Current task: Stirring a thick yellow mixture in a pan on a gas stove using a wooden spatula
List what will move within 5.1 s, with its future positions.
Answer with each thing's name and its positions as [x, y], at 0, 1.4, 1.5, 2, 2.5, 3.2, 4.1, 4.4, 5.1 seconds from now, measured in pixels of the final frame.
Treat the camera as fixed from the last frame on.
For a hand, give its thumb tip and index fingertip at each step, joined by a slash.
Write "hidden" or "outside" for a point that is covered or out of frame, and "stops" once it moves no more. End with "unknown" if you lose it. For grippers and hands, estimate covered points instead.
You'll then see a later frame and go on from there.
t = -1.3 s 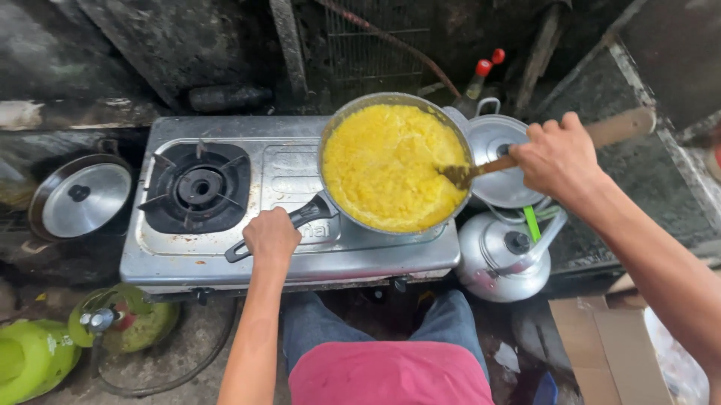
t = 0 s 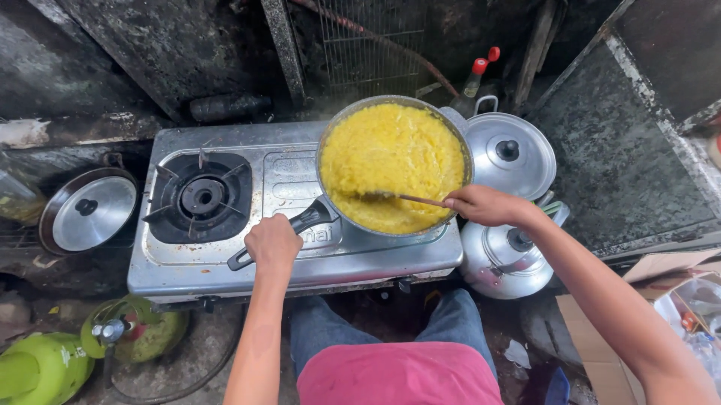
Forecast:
wooden spatula: [439, 204] [423, 218] [421, 211] [432, 188] [463, 225] [418, 213] [462, 195] [510, 199] [468, 173]
right hand: [451, 199]/[454, 215] [430, 227]/[432, 224] [417, 212]/[395, 195] [442, 188]/[441, 207] [481, 236]/[482, 240] [407, 214]/[402, 206] [480, 200]/[482, 226] [522, 206]/[535, 218] [460, 175]/[467, 177]

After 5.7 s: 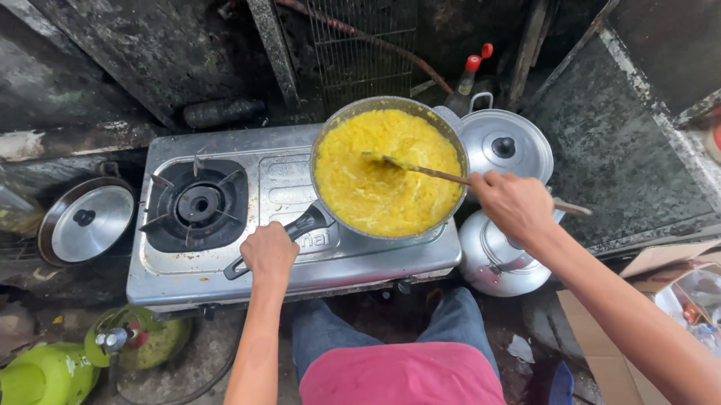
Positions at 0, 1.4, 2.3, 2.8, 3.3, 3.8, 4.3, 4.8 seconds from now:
wooden spatula: [467, 182] [447, 208] [435, 172] [391, 210] [454, 197] [433, 145] [477, 200] [422, 203]
right hand: [493, 187]/[485, 188] [461, 219]/[458, 207] [432, 173]/[436, 170] [392, 219]/[395, 215] [475, 220]/[473, 200] [437, 152]/[435, 140] [490, 217]/[489, 209] [432, 221]/[430, 212]

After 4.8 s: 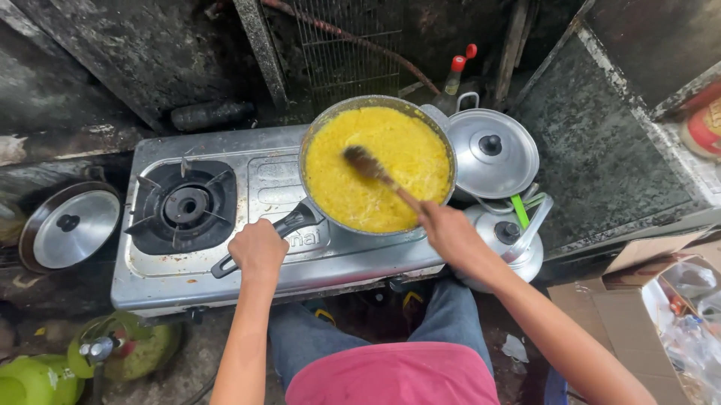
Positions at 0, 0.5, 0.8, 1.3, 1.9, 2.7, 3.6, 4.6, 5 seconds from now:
wooden spatula: [410, 200] [424, 177] [420, 211] [426, 217] [442, 214] [399, 188] [424, 229] [474, 182] [415, 194]
right hand: [420, 217]/[418, 209] [430, 189]/[429, 185] [438, 225]/[429, 212] [436, 240]/[436, 227] [458, 234]/[453, 226] [395, 199]/[396, 187] [431, 238]/[423, 224] [488, 199]/[484, 190] [425, 208]/[421, 197]

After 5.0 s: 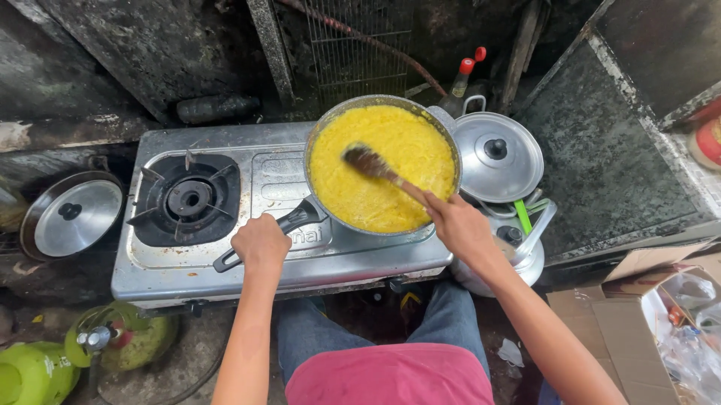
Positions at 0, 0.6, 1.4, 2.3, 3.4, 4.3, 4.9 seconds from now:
wooden spatula: [419, 196] [469, 189] [491, 188] [426, 112] [385, 126] [501, 107] [521, 133]
right hand: [429, 210]/[425, 199] [483, 203]/[481, 189] [498, 207]/[497, 183] [433, 114]/[420, 110] [374, 131]/[376, 140] [502, 107]/[492, 106] [511, 136]/[512, 153]

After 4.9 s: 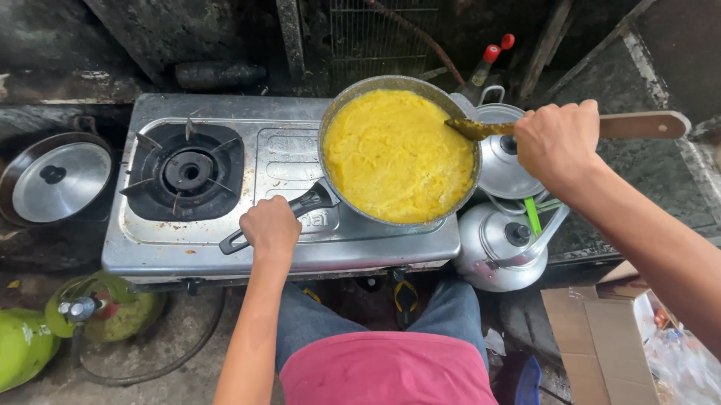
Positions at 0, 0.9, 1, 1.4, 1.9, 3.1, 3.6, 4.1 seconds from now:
wooden spatula: [558, 127] [562, 190] [558, 195] [551, 204] [517, 192] [462, 206] [479, 190] [480, 197]
right hand: [546, 130]/[544, 148] [546, 186]/[543, 197] [535, 205]/[539, 203] [526, 209]/[540, 218] [522, 199]/[542, 213] [466, 205]/[461, 209] [485, 193]/[476, 190] [492, 222]/[486, 199]

